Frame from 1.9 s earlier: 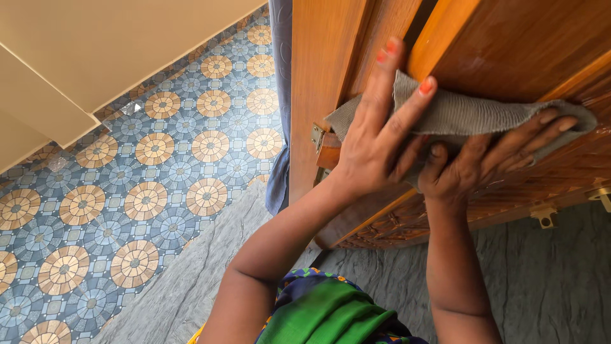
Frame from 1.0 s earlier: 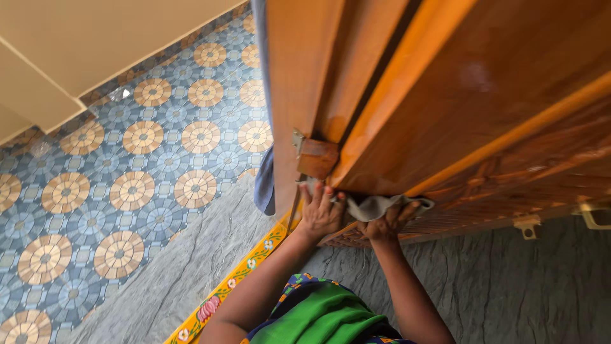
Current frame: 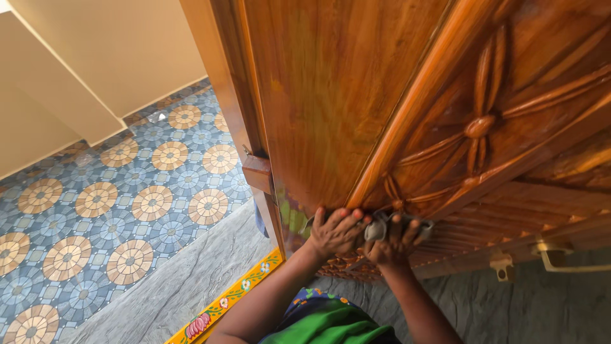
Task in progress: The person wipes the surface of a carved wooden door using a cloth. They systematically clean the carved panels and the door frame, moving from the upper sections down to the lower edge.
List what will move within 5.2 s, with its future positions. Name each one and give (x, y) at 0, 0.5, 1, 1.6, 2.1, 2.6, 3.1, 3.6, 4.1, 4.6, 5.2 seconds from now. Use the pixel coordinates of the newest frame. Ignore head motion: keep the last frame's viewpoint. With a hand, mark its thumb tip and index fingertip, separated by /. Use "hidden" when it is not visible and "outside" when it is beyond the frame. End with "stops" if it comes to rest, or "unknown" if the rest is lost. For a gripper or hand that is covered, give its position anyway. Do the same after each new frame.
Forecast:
grey cleaning cloth: (377, 227) (324, 240) (315, 209) (325, 206) (320, 234) (306, 243) (363, 204) (398, 223) (360, 250) (350, 255) (424, 203)
left hand: (364, 233)/(367, 215) (318, 242)/(291, 227) (299, 212)/(265, 195) (283, 199)/(270, 198) (293, 236)/(293, 225) (291, 252)/(285, 234) (341, 216)/(345, 196) (369, 236)/(382, 219) (347, 255)/(357, 245) (340, 269)/(345, 250) (409, 223)/(417, 196)
right hand: (369, 233)/(377, 214) (329, 253)/(328, 235) (319, 235)/(327, 207) (310, 216)/(335, 191) (319, 240)/(340, 224) (313, 249)/(325, 248) (352, 228)/(371, 213) (373, 230)/(391, 203) (347, 251)/(361, 239) (348, 268)/(361, 254) (410, 227)/(431, 205)

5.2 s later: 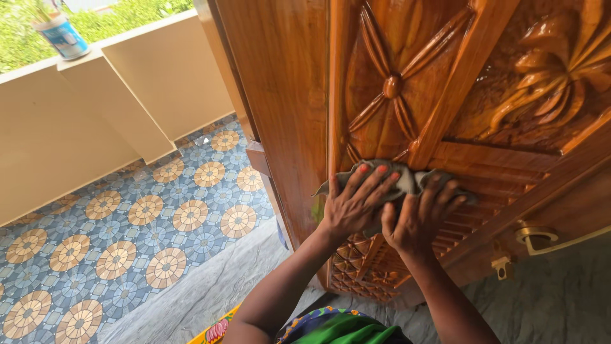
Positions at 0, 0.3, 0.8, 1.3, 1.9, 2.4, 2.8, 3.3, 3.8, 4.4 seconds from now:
grey cleaning cloth: (401, 183) (362, 157) (313, 210) (322, 246) (384, 186) (372, 219) (355, 256) (357, 249) (365, 184) (314, 208)
left hand: (389, 202)/(392, 175) (360, 177)/(343, 145) (317, 220)/(301, 204) (328, 257)/(305, 238) (379, 204)/(369, 183) (367, 229)/(361, 219) (352, 264)/(348, 259) (356, 263)/(353, 252) (365, 209)/(350, 184) (319, 224)/(305, 211)
right hand: (389, 204)/(410, 187) (358, 179)/(366, 154) (311, 221)/(312, 204) (328, 260)/(328, 240) (391, 202)/(416, 178) (372, 232)/(378, 226) (356, 266)/(362, 251) (361, 262)/(364, 249) (368, 203)/(369, 183) (314, 223)/(303, 206)

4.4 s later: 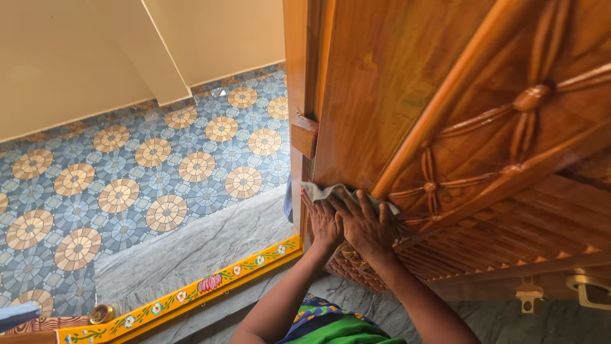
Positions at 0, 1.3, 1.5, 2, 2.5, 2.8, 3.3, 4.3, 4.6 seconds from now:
grey cleaning cloth: (340, 196) (431, 175) (408, 212) (366, 253) (368, 251) (382, 224) (370, 204) (367, 250) (387, 240)
left hand: (342, 213)/(327, 195) (433, 204)/(428, 169) (406, 228)/(405, 204) (356, 262)/(360, 250) (360, 262)/(362, 247) (376, 230)/(375, 211) (361, 215)/(353, 191) (377, 265)/(352, 235) (393, 259)/(378, 225)
right hand: (339, 212)/(331, 193) (436, 208)/(451, 188) (406, 229)/(411, 213) (370, 261)/(367, 244) (374, 266)/(372, 252) (388, 238)/(400, 217) (367, 220)/(364, 205) (378, 267)/(374, 245) (389, 259)/(401, 240)

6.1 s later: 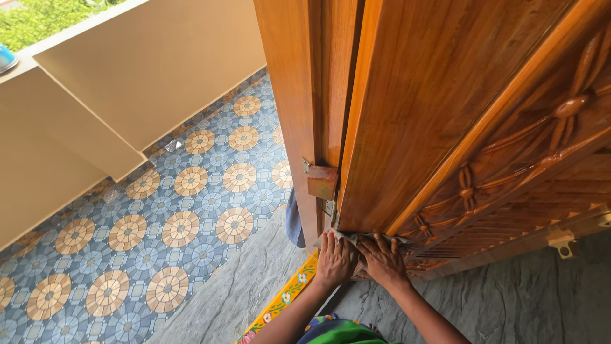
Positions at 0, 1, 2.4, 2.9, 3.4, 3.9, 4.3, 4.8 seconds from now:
grey cleaning cloth: (355, 240) (457, 180) (391, 250) (424, 209) (449, 191) (413, 232) (398, 243) (403, 243)
left hand: (355, 257)/(343, 237) (434, 205)/(444, 178) (381, 268)/(379, 248) (420, 229)/(420, 209) (439, 208)/(443, 186) (409, 242)/(407, 229) (389, 254)/(396, 239) (393, 259)/(400, 242)
right hand: (359, 258)/(357, 241) (451, 194)/(487, 168) (394, 262)/(391, 247) (418, 227)/(420, 213) (442, 212)/(451, 193) (408, 238)/(413, 232) (393, 252)/(399, 238) (399, 257)/(400, 242)

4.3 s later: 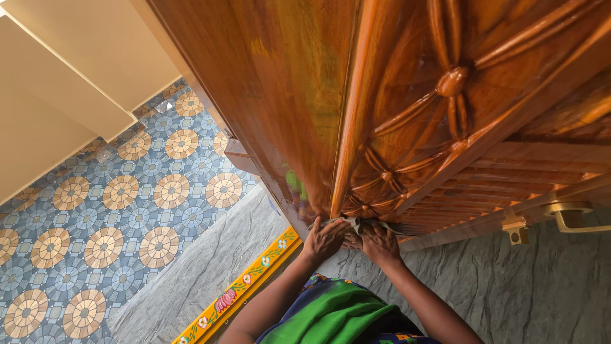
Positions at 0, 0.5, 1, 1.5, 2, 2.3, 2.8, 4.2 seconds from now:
grey cleaning cloth: (356, 225) (359, 226) (386, 155) (347, 213) (336, 226) (334, 234) (370, 218) (305, 227)
left hand: (345, 236)/(352, 220) (346, 242)/(352, 225) (369, 183)/(360, 155) (345, 221)/(332, 206) (331, 238)/(332, 229) (325, 246)/(327, 227) (358, 234)/(360, 215) (310, 243)/(304, 225)
right hand: (351, 233)/(358, 220) (354, 239)/(357, 223) (382, 186)/(394, 163) (349, 223)/(352, 219) (336, 233)/(341, 219) (345, 244)/(342, 231) (364, 226)/(376, 207) (305, 233)/(294, 226)

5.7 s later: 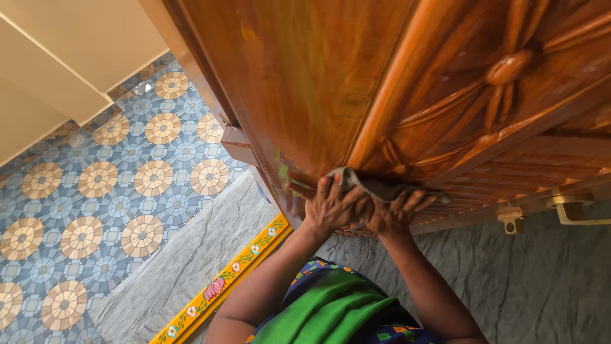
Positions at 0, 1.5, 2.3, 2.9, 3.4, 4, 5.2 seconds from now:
grey cleaning cloth: (374, 189) (389, 170) (391, 161) (453, 162) (474, 171) (411, 163) (451, 176)
left hand: (368, 198)/(367, 180) (347, 196)/(333, 167) (346, 200)/(341, 180) (342, 208)/(344, 188) (339, 209)/(340, 188) (345, 206)/(345, 186) (338, 195)/(335, 180)
right hand: (362, 205)/(374, 179) (365, 177)/(379, 157) (350, 165)/(385, 137) (387, 146)/(458, 120) (427, 159)/(477, 136) (369, 170)/(389, 141) (422, 177)/(445, 161)

